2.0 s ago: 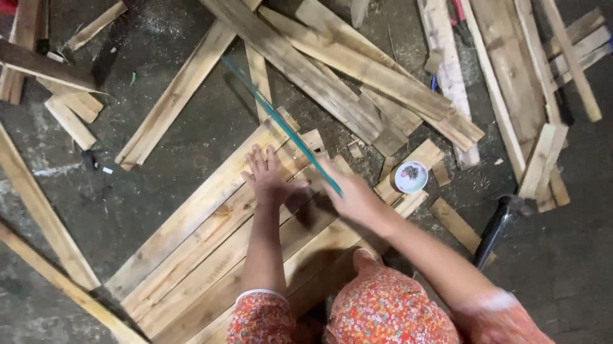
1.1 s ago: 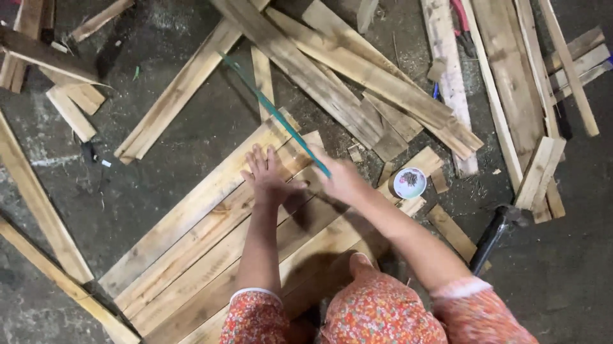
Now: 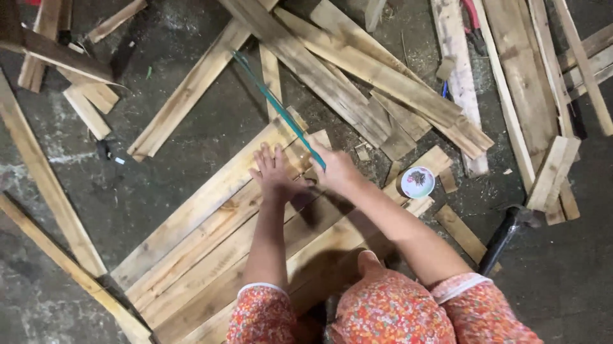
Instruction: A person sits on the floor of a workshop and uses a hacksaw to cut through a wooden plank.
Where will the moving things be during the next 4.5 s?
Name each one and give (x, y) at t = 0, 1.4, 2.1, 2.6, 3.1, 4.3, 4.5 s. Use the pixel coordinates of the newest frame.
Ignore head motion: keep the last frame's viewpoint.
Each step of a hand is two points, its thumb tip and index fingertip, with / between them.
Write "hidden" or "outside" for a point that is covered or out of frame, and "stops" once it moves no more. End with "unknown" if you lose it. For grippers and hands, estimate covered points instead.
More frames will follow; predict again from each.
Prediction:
green hacksaw: (281, 110) (323, 159) (291, 117) (291, 116) (298, 124) (295, 120) (341, 170)
right hand: (311, 162)/(306, 140) (360, 216)/(354, 193) (325, 174)/(322, 151) (322, 170)/(319, 145) (331, 182)/(327, 157) (333, 182)/(328, 157) (377, 235)/(372, 207)

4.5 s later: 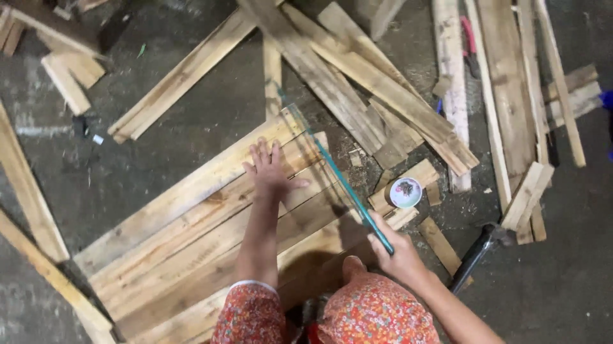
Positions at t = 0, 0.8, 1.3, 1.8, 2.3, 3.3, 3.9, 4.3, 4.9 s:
green hacksaw: (336, 171) (299, 121) (336, 149) (320, 136) (340, 137) (344, 135) (336, 127) (349, 133) (343, 123)
left hand: (306, 184)/(275, 142) (307, 182)/(275, 138) (302, 155)/(275, 138) (305, 155)/(277, 138) (307, 153)/(280, 136) (309, 150)/(281, 131) stops
right hand: (369, 238)/(366, 210) (329, 177)/(325, 147) (383, 225)/(379, 198) (366, 213)/(364, 185) (385, 223)/(387, 194) (390, 218)/(397, 184) (384, 202)/(382, 171) (389, 217)/(397, 187) (394, 197)/(397, 168)

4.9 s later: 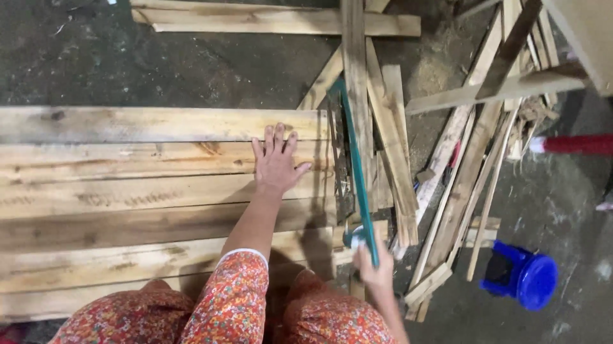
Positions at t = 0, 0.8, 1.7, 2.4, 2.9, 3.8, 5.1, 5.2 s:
green hacksaw: (356, 166) (352, 136) (346, 114) (353, 141) (344, 116) (348, 170) (338, 95) (347, 134)
right hand: (362, 245)/(375, 225) (352, 209)/(361, 185) (344, 185)/(358, 166) (350, 215)/(356, 188) (349, 191)/(355, 166) (354, 255)/(364, 229) (336, 170)/(348, 146) (342, 205)/(354, 181)

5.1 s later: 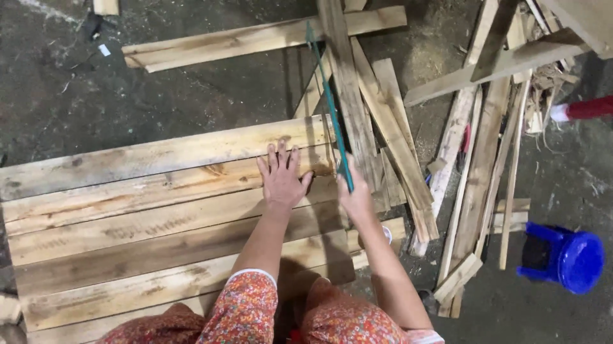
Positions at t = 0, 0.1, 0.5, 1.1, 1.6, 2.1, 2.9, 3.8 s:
green hacksaw: (331, 107) (344, 143) (329, 106) (346, 143) (352, 157) (353, 169) (343, 137) (350, 169)
right hand: (338, 179)/(347, 154) (347, 212)/(357, 187) (336, 179)/(345, 155) (352, 214)/(360, 191) (358, 231)/(371, 210) (354, 247)/(369, 224) (352, 207)/(353, 186) (361, 240)/(360, 222)

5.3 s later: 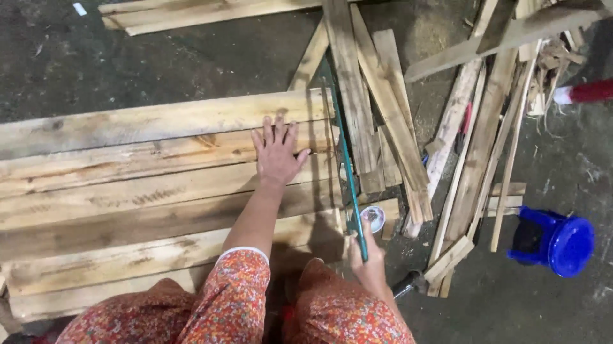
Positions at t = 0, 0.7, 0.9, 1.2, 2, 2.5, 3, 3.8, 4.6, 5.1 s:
green hacksaw: (347, 162) (357, 165) (357, 167) (378, 205) (403, 224) (391, 202) (385, 206) (394, 182) (381, 172) (371, 169)
left hand: (308, 150)/(292, 120) (310, 162)/(297, 129) (290, 177)/(281, 147) (269, 236)/(252, 216) (350, 343)/(339, 315) unknown
right hand: (353, 242)/(363, 217) (356, 247)/(368, 222) (355, 246)/(367, 226) (374, 257)/(386, 233) (384, 272)/(377, 254) (383, 261)/(393, 241) (382, 269)/(388, 253) (397, 276)/(405, 250) (377, 249)/(387, 227) (373, 242)/(379, 220)

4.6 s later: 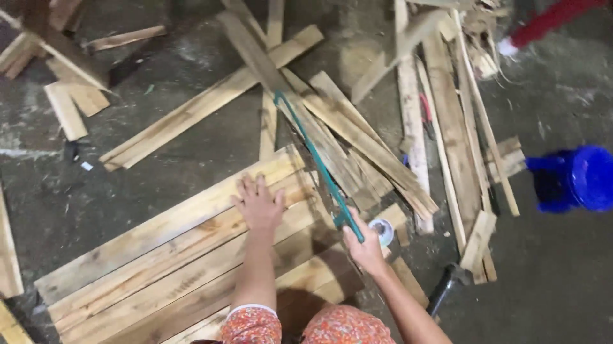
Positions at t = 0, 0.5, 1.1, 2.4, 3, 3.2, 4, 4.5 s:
green hacksaw: (321, 166) (313, 167) (306, 164) (321, 178) (322, 176) (313, 167) (314, 175) (309, 166)
right hand: (347, 230)/(348, 209) (341, 226)/(339, 206) (341, 228)/(335, 210) (358, 245)/(360, 221) (358, 242)/(355, 220) (344, 225)/(340, 209) (346, 238)/(346, 211) (332, 225)/(334, 201)

